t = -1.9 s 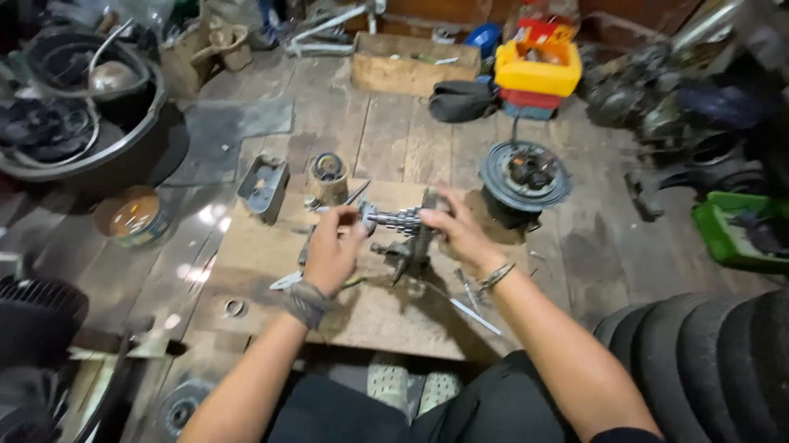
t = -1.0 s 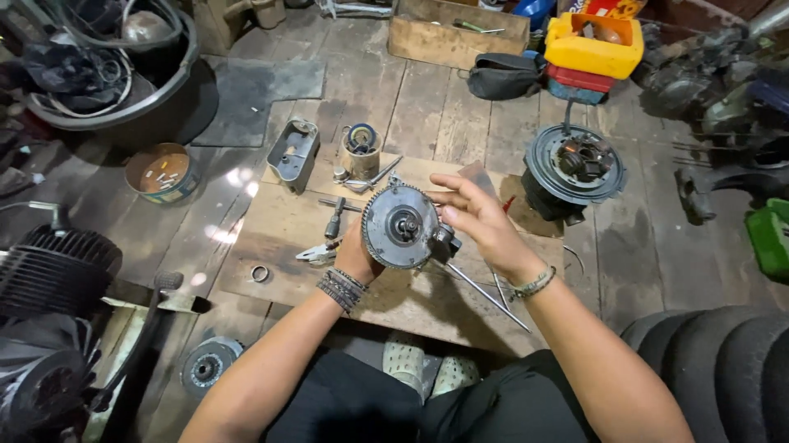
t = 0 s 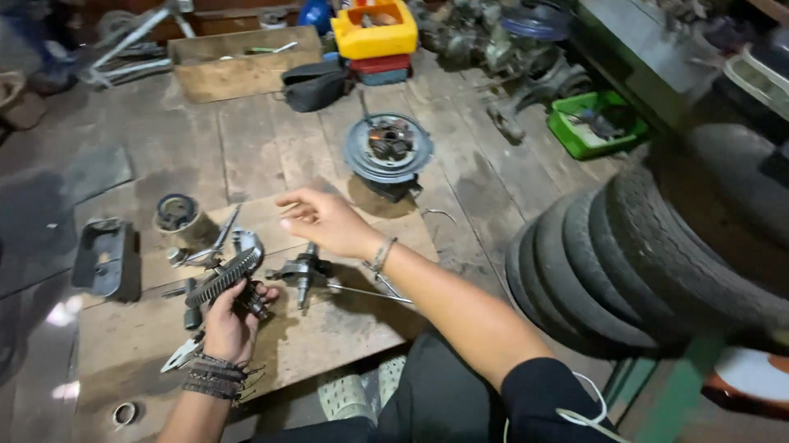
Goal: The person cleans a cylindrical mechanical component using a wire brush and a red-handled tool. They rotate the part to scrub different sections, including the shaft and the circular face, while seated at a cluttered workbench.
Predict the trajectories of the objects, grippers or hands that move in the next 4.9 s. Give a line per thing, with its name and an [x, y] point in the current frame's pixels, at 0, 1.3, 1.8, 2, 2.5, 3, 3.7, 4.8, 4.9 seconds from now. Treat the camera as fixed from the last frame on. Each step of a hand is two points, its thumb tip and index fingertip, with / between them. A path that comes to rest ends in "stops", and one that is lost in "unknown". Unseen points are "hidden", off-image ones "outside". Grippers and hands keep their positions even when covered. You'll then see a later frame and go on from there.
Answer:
metal gear cluster with shaft: [228, 281] [252, 268] [234, 267] [232, 271] [242, 271] [238, 271] [242, 275] [220, 273] [218, 269]
oil bottle with red nozzle: hidden [329, 254] [342, 279] [351, 281] [374, 215] [379, 216] stops
left hand: [237, 279]/[247, 280] [268, 265]/[270, 274] [256, 264]/[258, 275] [254, 266]/[253, 276] [263, 270]/[262, 281] [259, 269]/[252, 276] [266, 270]/[259, 276] [244, 266]/[237, 275] [241, 263]/[237, 273]
right hand: [289, 224]/[280, 198] [336, 228]/[329, 217] [372, 260]/[347, 250] [360, 266]/[342, 262] [377, 230]/[373, 203] [377, 232]/[380, 203] [343, 258]/[348, 244] [319, 265]/[323, 244] [317, 263]/[322, 242]

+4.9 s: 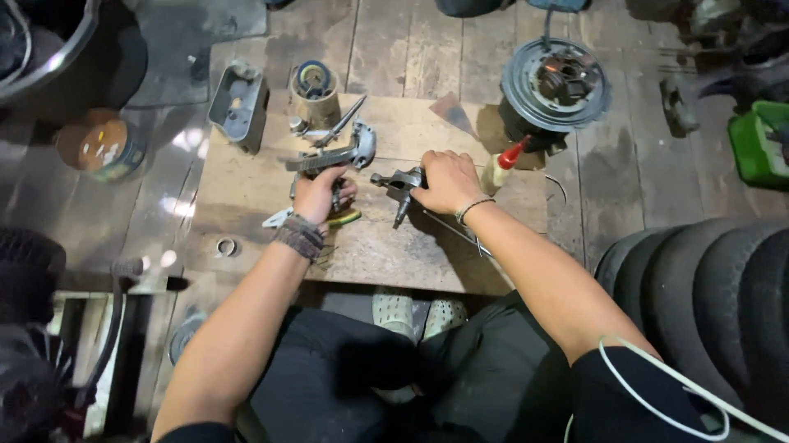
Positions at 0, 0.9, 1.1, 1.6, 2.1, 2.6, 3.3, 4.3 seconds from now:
metal gear cluster with shaft: [325, 161] [368, 169] [391, 150] [450, 145] [464, 136] [467, 137] [471, 130] [475, 127]
steel crankshaft: [407, 185] [459, 172] [475, 191] [523, 188] [498, 202] [499, 191] [518, 158] [520, 158]
left hand: [348, 163]/[339, 171] [378, 190]/[365, 171] [397, 165]/[382, 142] [431, 159]/[437, 123] [451, 121]/[445, 127] [460, 117]/[460, 117] [458, 126]/[469, 112] [472, 141]/[468, 118]
right hand: [416, 191]/[427, 172] [464, 159]/[482, 160] [475, 182]/[497, 176] [517, 184]/[541, 181] [500, 212]/[518, 197] [511, 198]/[521, 184] [549, 146]/[548, 151] [550, 146]/[554, 146]

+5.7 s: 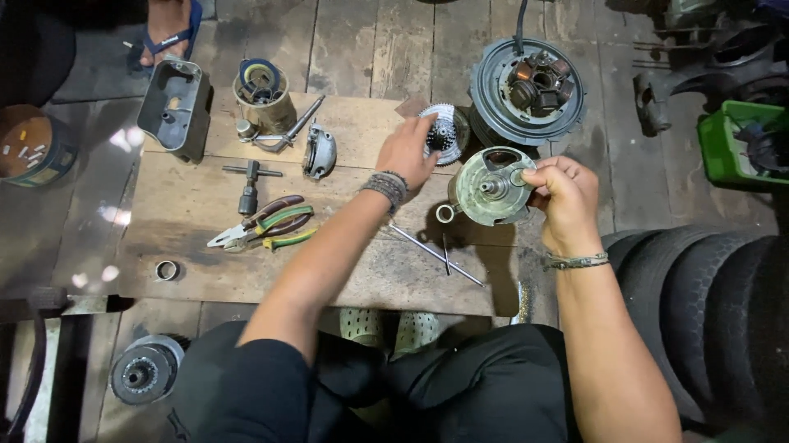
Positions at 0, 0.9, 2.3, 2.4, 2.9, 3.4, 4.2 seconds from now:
steel crankshaft: [492, 186] [374, 195] [367, 220] [366, 219] [391, 231] [383, 218] [391, 225]
small thin metal file: [445, 252] [445, 252] [445, 252] [445, 252] [445, 252] [445, 252] [470, 231]
left hand: [437, 153]/[436, 113] [274, 175]/[275, 166] [369, 250]/[363, 193] [367, 249]/[361, 194] [400, 270]/[408, 187] [408, 231]/[403, 183] [385, 220]/[389, 193]
right hand: [528, 173]/[534, 172] [388, 181]/[403, 179] [366, 217]/[382, 203] [366, 216]/[380, 201] [492, 222]/[501, 215] [506, 235]/[516, 225] [464, 238]/[471, 236]

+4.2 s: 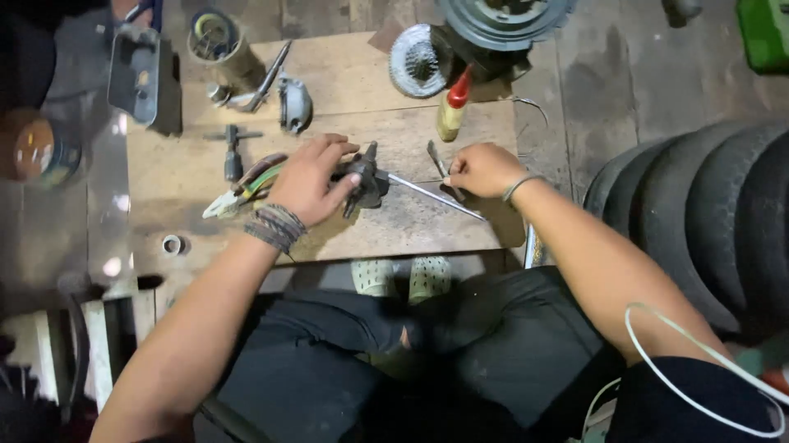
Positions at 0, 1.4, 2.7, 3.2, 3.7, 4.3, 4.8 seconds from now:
steel crankshaft: [364, 181] [378, 176] [352, 183] [355, 181] [338, 174] [348, 176] [288, 152]
red-handled wire brush: [533, 246] [522, 239] [312, 78] [298, 117] [326, 46] [327, 64] [278, 60]
left hand: [356, 177]/[356, 148] [391, 177]/[390, 155] [359, 208]/[329, 170] [365, 210]/[336, 177] [338, 202]/[320, 144] [322, 174]/[328, 181] [253, 138]/[276, 160]
right hand: [450, 182]/[458, 178] [515, 270]/[520, 282] [364, 138]/[374, 141] [356, 186]/[371, 159] [348, 142]/[370, 125] [354, 121]/[372, 130] [326, 123]/[351, 125]

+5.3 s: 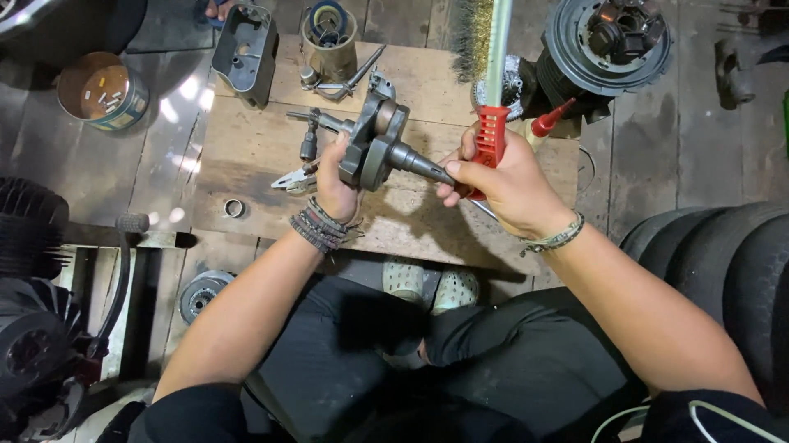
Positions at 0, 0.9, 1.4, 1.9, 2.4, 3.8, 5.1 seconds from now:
steel crankshaft: [374, 141] [402, 152] [411, 151] [414, 149] [416, 154] [426, 204] [437, 215]
red-handled wire brush: [493, 86] [512, 85] [505, 86] [497, 88] [459, 87] [475, 77] [440, 85]
left hand: [336, 134]/[371, 131] [389, 147]/[398, 113] [393, 147]/[397, 132] [405, 155]/[402, 149] [430, 155]/[392, 147] [424, 202]/[416, 195] [438, 222]/[421, 220]
right hand: [447, 164]/[466, 154] [464, 158]/[480, 151] [470, 162]/[479, 152] [470, 164]/[477, 152] [464, 178]/[467, 172] [466, 161]/[472, 157] [443, 182]/[450, 169]

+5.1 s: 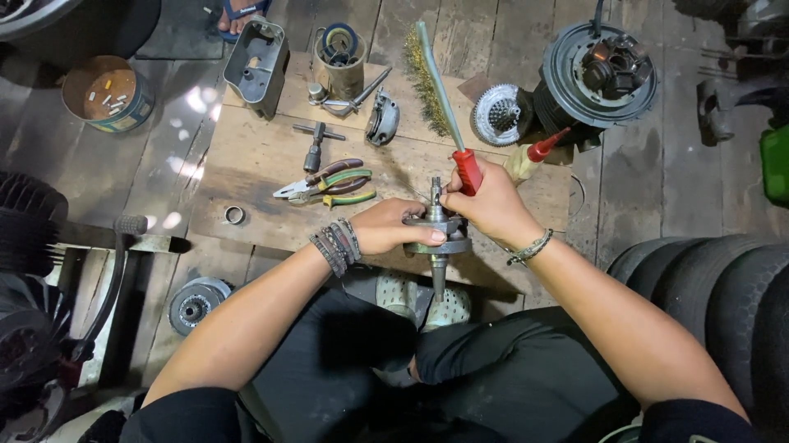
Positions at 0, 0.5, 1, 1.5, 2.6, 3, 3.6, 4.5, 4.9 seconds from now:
steel crankshaft: [438, 233] [436, 232] [422, 199] [416, 189] stops
red-handled wire brush: [445, 111] [442, 111] [485, 101] [481, 104] [480, 107] [483, 110] [480, 114] [475, 121] [482, 114]
left hand: [439, 239]/[421, 236] [442, 240]/[420, 237] [414, 196]/[414, 201] [408, 185]/[410, 193] [398, 164]/[399, 181] [398, 160]/[401, 178] [390, 158]/[402, 181] [433, 206]/[412, 201] [418, 188]/[418, 191]
right hand: [444, 201]/[451, 189] [445, 201]/[452, 189] [449, 172]/[465, 175] [443, 180]/[464, 175] [443, 182]/[464, 176] [441, 183]/[462, 174] [442, 183]/[458, 175] [440, 196]/[457, 183] [446, 180]/[463, 176]

